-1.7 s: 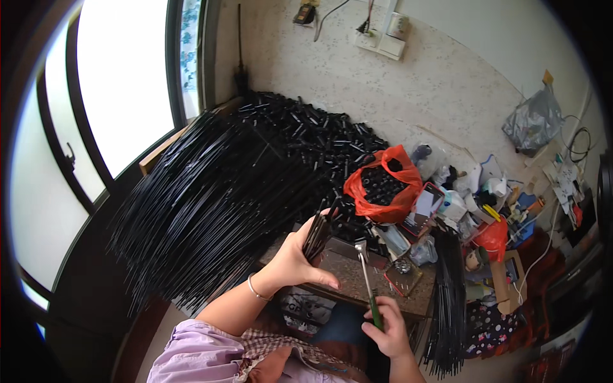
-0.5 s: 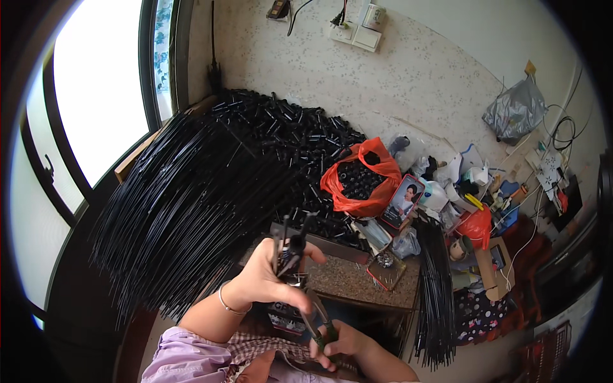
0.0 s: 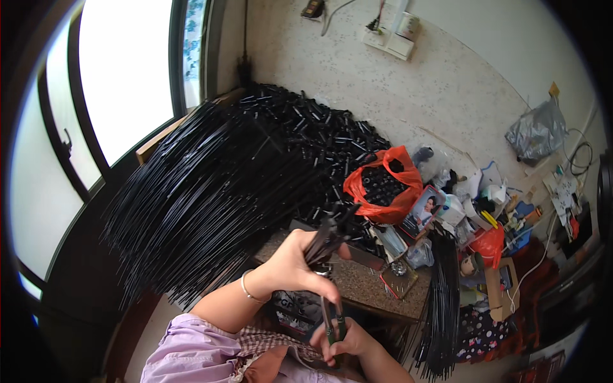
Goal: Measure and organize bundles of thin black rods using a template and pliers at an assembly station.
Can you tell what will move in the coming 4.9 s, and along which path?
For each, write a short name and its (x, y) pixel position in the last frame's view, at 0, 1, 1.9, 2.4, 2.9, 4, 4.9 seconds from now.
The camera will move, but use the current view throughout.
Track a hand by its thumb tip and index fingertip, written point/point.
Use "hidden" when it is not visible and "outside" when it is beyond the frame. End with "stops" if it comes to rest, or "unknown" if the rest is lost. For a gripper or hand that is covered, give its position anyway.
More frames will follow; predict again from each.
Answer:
green-handled pliers: (331, 311) (330, 299) (370, 290) (344, 301) (348, 292) (340, 310) (337, 299)
bundle of black ribs with plastic runner: (327, 239) (298, 240) (308, 239) (309, 234) (320, 221) (333, 238) (328, 242)
left hand: (344, 311)/(348, 267) (339, 297)/(333, 267) (327, 286)/(330, 269) (324, 269)/(327, 259) (350, 248)/(347, 244) (350, 302)/(350, 259) (358, 281)/(344, 263)
right hand: (330, 353)/(325, 338) (321, 330)/(322, 323) (383, 334)/(391, 325) (381, 338)/(364, 341) (373, 321)/(380, 303) (345, 330)/(348, 317) (336, 332)/(326, 322)

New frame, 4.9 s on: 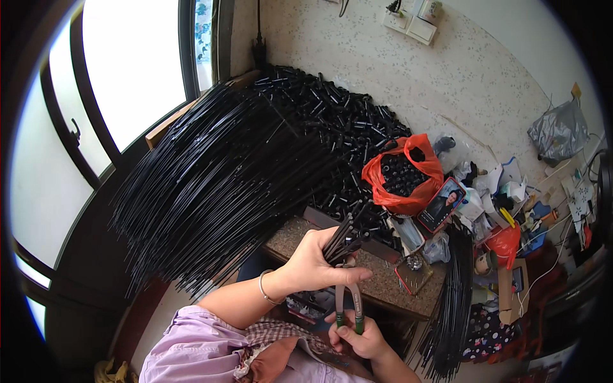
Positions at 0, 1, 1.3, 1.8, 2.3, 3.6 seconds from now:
green-handled pliers: (349, 302) (419, 243) (431, 233) (445, 274) (442, 269) (360, 306)
bundle of black ribs with plastic runner: (343, 241) (403, 223) (405, 236) (390, 272) (377, 290) (323, 254)
left hand: (373, 288)/(359, 266) (420, 257)/(418, 239) (420, 270)/(417, 254) (411, 311)/(410, 268) (401, 331)/(409, 277) (368, 306)/(353, 279)
right hand: (345, 337)/(335, 325) (439, 254)/(440, 248) (440, 258)/(446, 250) (402, 299)/(416, 287) (394, 303)/(414, 296) (356, 339)/(360, 323)

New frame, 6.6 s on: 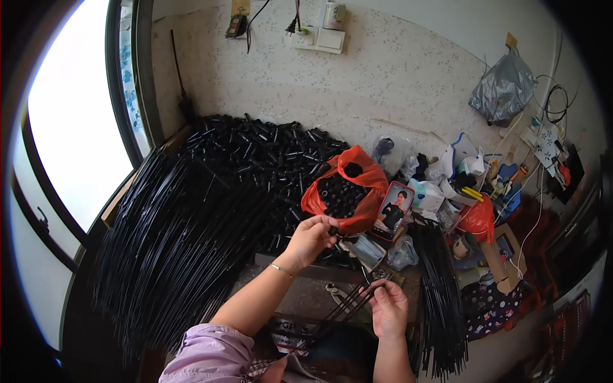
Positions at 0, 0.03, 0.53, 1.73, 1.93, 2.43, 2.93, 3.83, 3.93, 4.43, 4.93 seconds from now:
green-handled pliers: (341, 299) (341, 299) (341, 299) (341, 299) (341, 299) (341, 299) (341, 299) (316, 327) (304, 336) (275, 367) (291, 367)
bundle of black ribs with plastic runner: (343, 310) (340, 311) (261, 377) (290, 344) (287, 347) (291, 349) (287, 357) (246, 345) (230, 339) (211, 351) (202, 353)
small black plastic notched cap: (332, 231) (329, 242) (276, 354) (300, 332) (299, 334) (299, 344) (287, 350) (247, 343) (231, 333) (216, 342) (201, 349)
left hand: (335, 232)/(345, 228) (331, 240)/(340, 237) (274, 358)/(280, 352) (294, 346)/(289, 343) (296, 349)/(291, 344) (310, 362)/(311, 347) (289, 364)/(306, 359) (263, 360)/(282, 351) (235, 339)/(267, 334) (209, 339)/(238, 333) (217, 364)/(232, 350)
right hand: (385, 299)/(381, 292) (379, 302)/(376, 296) (301, 372)/(302, 361) (310, 346)/(312, 331) (309, 351)/(310, 334) (311, 360)/(318, 343) (305, 369)/(330, 342) (329, 362)/(325, 350) (315, 372)/(313, 365) outside outside

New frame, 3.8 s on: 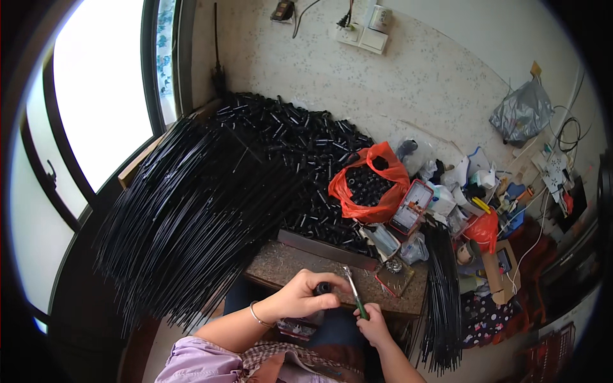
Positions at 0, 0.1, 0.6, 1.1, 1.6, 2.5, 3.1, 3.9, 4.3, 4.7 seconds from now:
green-handled pliers: (355, 292) (351, 296) (337, 317) (350, 318) (342, 320) (340, 317) (404, 247) (415, 243) (415, 283) (422, 298)
bundle of black ribs with plastic runner: (322, 290) (307, 283) (289, 295) (278, 298) (277, 292) (310, 278) (351, 259) (354, 281) (352, 304) (351, 300)
small black plastic notched cap: (324, 287) (310, 277) (295, 285) (278, 293) (278, 287) (310, 273) (351, 256) (355, 279) (353, 300) (352, 296)
left hand: (344, 302)/(354, 296) (321, 279)/(343, 279) (295, 279)/(323, 273) (305, 304)/(316, 291) (316, 333)/(312, 287) (346, 296)/(340, 279) (380, 276)/(373, 255) (382, 299)/(381, 279) (385, 321)/(378, 282) (382, 319)/(369, 275)
right hand: (366, 327)/(364, 314) (361, 332)/(358, 325) (366, 357)/(366, 351) (360, 353)/(359, 345) (341, 355)/(338, 347) (341, 345)/(330, 330) (414, 266)/(419, 261) (414, 268)/(421, 262) (377, 313)/(386, 300) (365, 311)/(382, 304)

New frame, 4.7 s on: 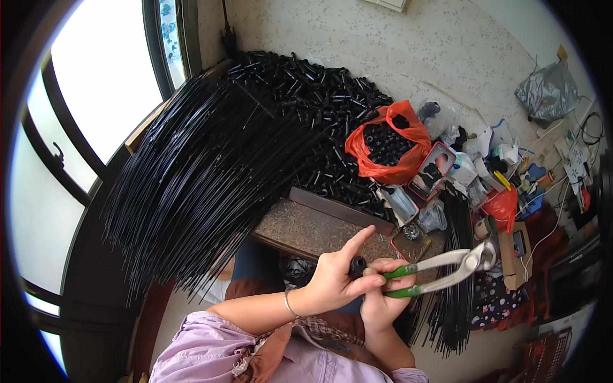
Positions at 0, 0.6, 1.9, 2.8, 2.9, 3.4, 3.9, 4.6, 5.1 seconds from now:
green-handled pliers: (436, 271) (351, 292) (370, 253) stops
bundle of black ribs with plastic runner: (356, 268) (310, 246) (314, 249) (445, 251) (508, 229) (477, 238) (449, 244) hidden hidden
small black plastic notched cap: (358, 264) (312, 242) (315, 245) hidden hidden hidden hidden hidden hidden
single thin black hinged rib: hidden hidden hidden hidden hidden (144, 108) (138, 71) hidden hidden
bundle of thin black ribs: hidden hidden hidden hidden hidden hidden hidden (140, 171) (166, 140)
left hand: (391, 294)/(380, 239) (350, 283)/(354, 238) (357, 261)/(358, 234) (378, 202)/(373, 156) (299, 237)/(306, 216) (140, 147)/(141, 149) (120, 113)/(122, 113) (145, 193)/(141, 189) (165, 161)/(165, 163)
right hand: (372, 283)/(392, 276) (352, 327)/(345, 317) (372, 299)/(375, 285) (441, 298)/(451, 277) (501, 323)/(514, 314) (472, 316)/(477, 315) (455, 303)/(462, 298) (344, 300)/(340, 288) (374, 260)/(372, 247)

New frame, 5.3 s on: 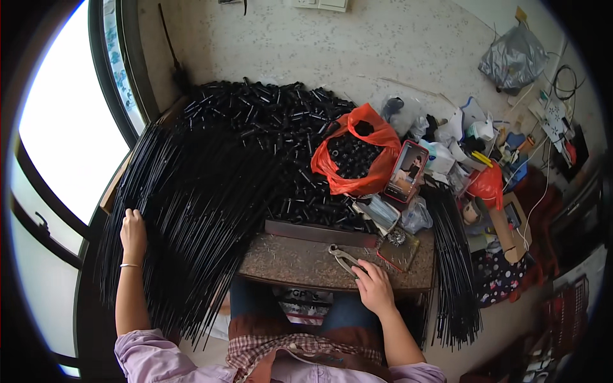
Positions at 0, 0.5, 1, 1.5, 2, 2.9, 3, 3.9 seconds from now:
bundle of thin black ribs: (138, 199) (142, 188) (186, 88) (272, 160) (311, 245) (315, 286) (320, 283) (305, 254)
left hand: (139, 223)/(140, 226) (147, 220)/(145, 222) (216, 120)/(201, 121) (314, 201)/(301, 204) (331, 265)/(348, 252) (323, 317)/(325, 310) (329, 309)/(334, 301) (318, 302)/(334, 289)
right hand: (366, 291)/(362, 278) (381, 302)/(379, 290) (382, 318)/(380, 307) (378, 334)/(379, 322) (319, 337)/(327, 316) (348, 221)/(331, 226) (343, 214)/(354, 205) (338, 241)/(321, 235)

